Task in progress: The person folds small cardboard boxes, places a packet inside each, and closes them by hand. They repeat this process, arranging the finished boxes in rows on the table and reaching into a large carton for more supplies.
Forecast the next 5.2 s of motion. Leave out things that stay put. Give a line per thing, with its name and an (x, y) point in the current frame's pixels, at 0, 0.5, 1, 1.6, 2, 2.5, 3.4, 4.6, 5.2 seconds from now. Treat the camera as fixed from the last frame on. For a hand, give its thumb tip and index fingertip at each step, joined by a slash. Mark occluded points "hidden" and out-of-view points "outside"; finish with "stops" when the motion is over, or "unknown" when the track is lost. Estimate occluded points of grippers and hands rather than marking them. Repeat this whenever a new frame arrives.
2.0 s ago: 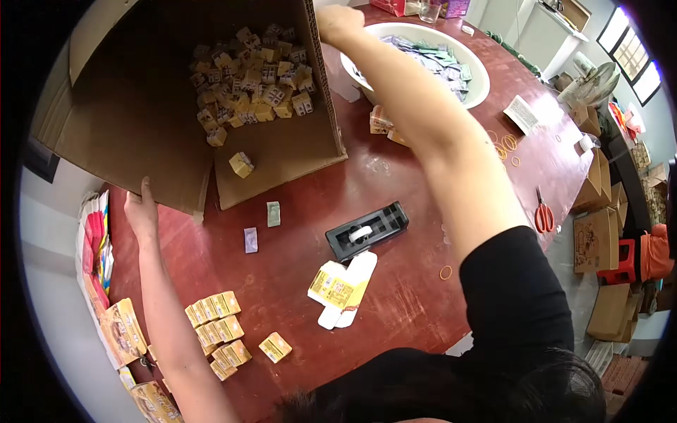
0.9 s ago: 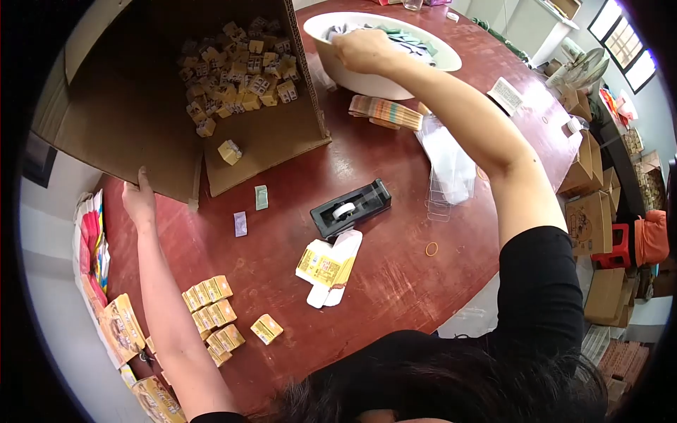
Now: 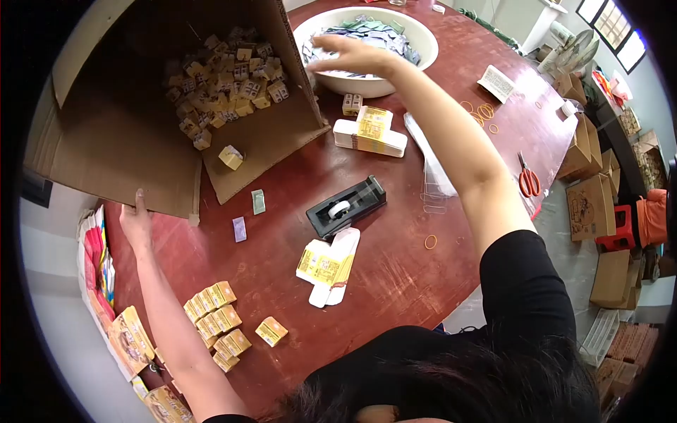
black tape dispenser: (346, 206) (346, 206) (346, 206) (346, 206) (346, 206) (382, 218) (398, 203) stops
handful of purple and green packets: hidden hidden (370, 59) (382, 32) (275, 221) (322, 241) (326, 227) stops
small pile of flat yellow box blanks: (326, 266) (326, 266) (326, 266) (326, 266) (326, 266) (364, 273) (367, 280) (349, 304) (349, 304)
small yellow box: hidden hidden hidden hidden hidden hidden (337, 269) (333, 347) (326, 348)
left hand: (138, 190)/(138, 187) (142, 192)/(121, 193) (202, 220)/(176, 199) (185, 314)/(165, 301) (283, 325)/(269, 311) (362, 293)/(326, 265) (352, 285)/(326, 274) (336, 359)/(297, 309) (331, 359)/(311, 336)
right hand: (308, 72)/(314, 36) (357, 80)/(345, 46) (368, 61)/(352, 48) (369, 44)/(347, 31) (283, 205)/(261, 217) (334, 235)/(318, 243) (392, 276)/(381, 268) (349, 369)/(313, 328) (340, 353)/(318, 324)

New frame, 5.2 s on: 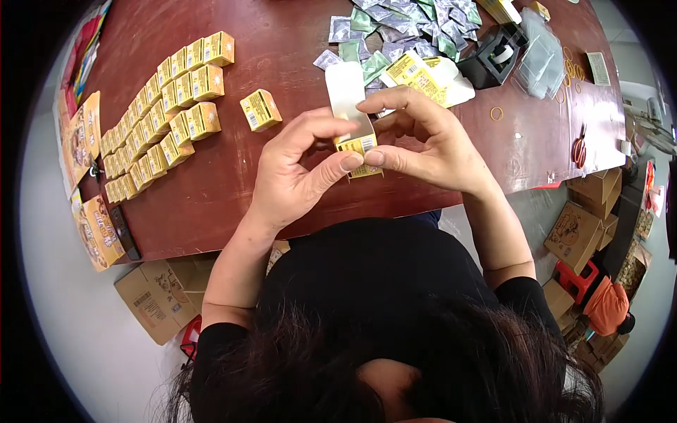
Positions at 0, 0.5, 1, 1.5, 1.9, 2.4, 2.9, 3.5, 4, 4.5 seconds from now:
small yellow box: (357, 143) (347, 118) (352, 105) (352, 75) (347, 72) (334, 63) (336, 60) (341, 60) (356, 110) (362, 106)
left hand: (355, 164)/(344, 113) (360, 151)/(326, 86) (357, 132)/(350, 79) (352, 106)/(332, 65) (351, 96)/(326, 55) (346, 80)/(315, 46) (339, 83)/(316, 40) (340, 86)/(321, 41) (353, 128)/(333, 82) (357, 120)/(324, 63)
right hand: (372, 161)/(364, 100) (373, 132)/(378, 83) (360, 104)/(355, 93) (365, 81)/(354, 75) (351, 65)/(354, 54) (332, 77)/(344, 65) (332, 70)/(347, 62) (341, 74)/(347, 65) (369, 123)/(371, 85) (373, 83)/(369, 68)

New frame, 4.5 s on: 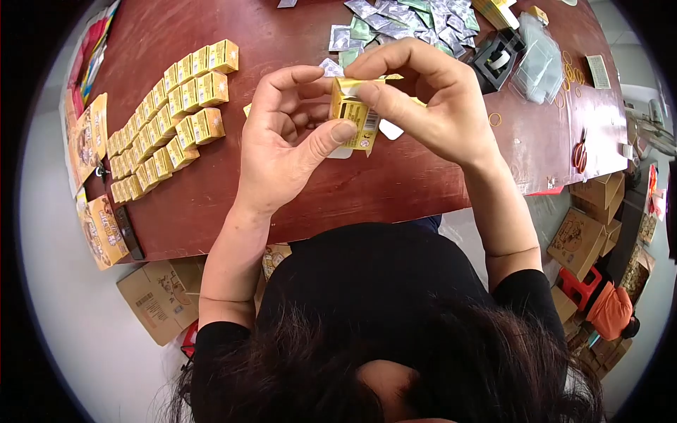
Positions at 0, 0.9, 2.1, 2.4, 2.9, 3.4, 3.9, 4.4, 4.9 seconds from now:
small pile of flat yellow box blanks: (407, 114) (407, 114) (407, 114) (407, 114) (407, 114) (407, 114) (407, 114) (410, 91) (432, 90)
small yellow box: (355, 114) (252, 126) (329, 124) (330, 122) (331, 122) (262, 141) hidden hidden hidden
small yellow box: hidden hidden hidden hidden hidden hidden hidden (409, 87) (385, 122)
left hand: (351, 127)/(321, 73) (229, 136)/(223, 100) (343, 152)/(321, 108) (338, 142)/(293, 84) (336, 139)/(301, 86) (275, 159)/(241, 116) (236, 131)/(204, 101) (273, 121)/(272, 105) (362, 136)/(396, 102)
right hand: (365, 92)/(362, 77) (354, 99)/(333, 88) (348, 139)/(332, 96) (342, 131)/(338, 103) (332, 102)/(329, 91) (289, 165)/(256, 108) (288, 122)/(273, 60) (397, 116)/(425, 63) (392, 160)/(414, 78)

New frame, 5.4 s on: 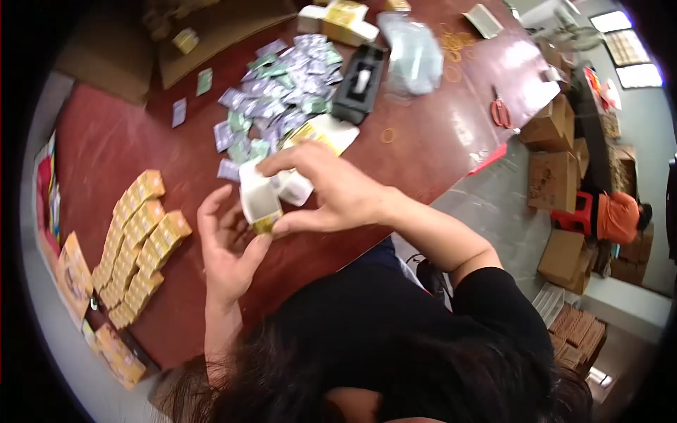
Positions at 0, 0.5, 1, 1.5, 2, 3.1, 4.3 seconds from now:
small yellow box: (262, 203) (257, 234) (249, 233) (199, 240) (197, 225) (205, 228) (217, 230)
small purple packet: hidden (226, 173) (226, 173) (226, 173) (187, 196) (200, 228) hidden
left hand: (268, 235)/(228, 186) (264, 246)/(240, 218) (251, 244)/(223, 209) (199, 251)/(186, 246) (209, 244)/(183, 218) (225, 246)/(181, 217) (221, 233)/(194, 208)
right hand: (282, 234)/(268, 170) (267, 230)/(254, 210) (242, 222)/(239, 211) (226, 190)/(220, 168) (200, 195)/(198, 178) (219, 251)/(185, 188) (233, 247)/(205, 212)

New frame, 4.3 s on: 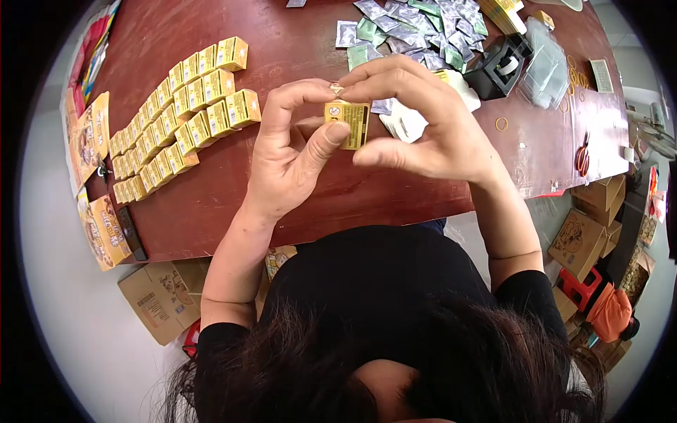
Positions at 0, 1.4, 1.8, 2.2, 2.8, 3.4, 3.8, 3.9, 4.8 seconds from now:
small yellow box: hidden (438, 100) (435, 98) (422, 130) (416, 113) (391, 138) (378, 114) (379, 116) (374, 125)
left hand: (344, 131)/(321, 85) (413, 109)/(410, 78) (414, 100)/(413, 78) (416, 107)/(432, 103) (413, 140)/(397, 73) (388, 141)/(390, 85) (375, 130)/(341, 58) (377, 127)/(342, 55) (364, 133)/(356, 91)
right hand: (360, 153)/(350, 94) (450, 120)/(434, 65) (442, 113)/(422, 55) (438, 145)/(433, 90) (417, 133)/(443, 66) (398, 153)/(404, 88) (396, 135)/(400, 67) (393, 135)/(397, 63) (380, 139)/(379, 94)

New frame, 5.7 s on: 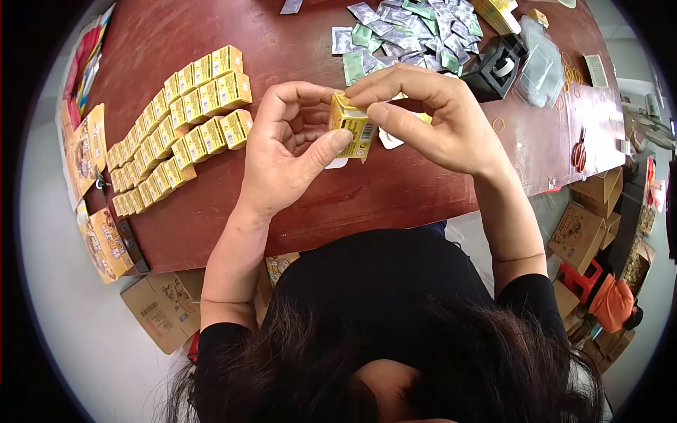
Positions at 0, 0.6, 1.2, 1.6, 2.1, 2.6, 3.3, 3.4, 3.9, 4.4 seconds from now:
small yellow box: (352, 127) (321, 115) (270, 110) (316, 112) (365, 116) (385, 125) (359, 156) (295, 175) (132, 223) (136, 236)
left hand: (348, 133)/(322, 91) (319, 133)/(307, 109) (277, 133)/(246, 95) (335, 129)/(307, 86) (364, 143)/(350, 97) (377, 139)/(337, 75) (350, 163)/(337, 130) (286, 174)/(280, 153) (122, 226)/(129, 225) (176, 138)/(164, 126)
right hand: (373, 124)/(359, 100) (353, 116)/(342, 89) (346, 55)/(359, 52) (343, 102)/(332, 86) (376, 135)/(369, 82) (378, 113)/(382, 89) (371, 181)/(361, 133) (361, 175)/(349, 96) (341, 109)/(326, 70) (403, 112)/(444, 67)

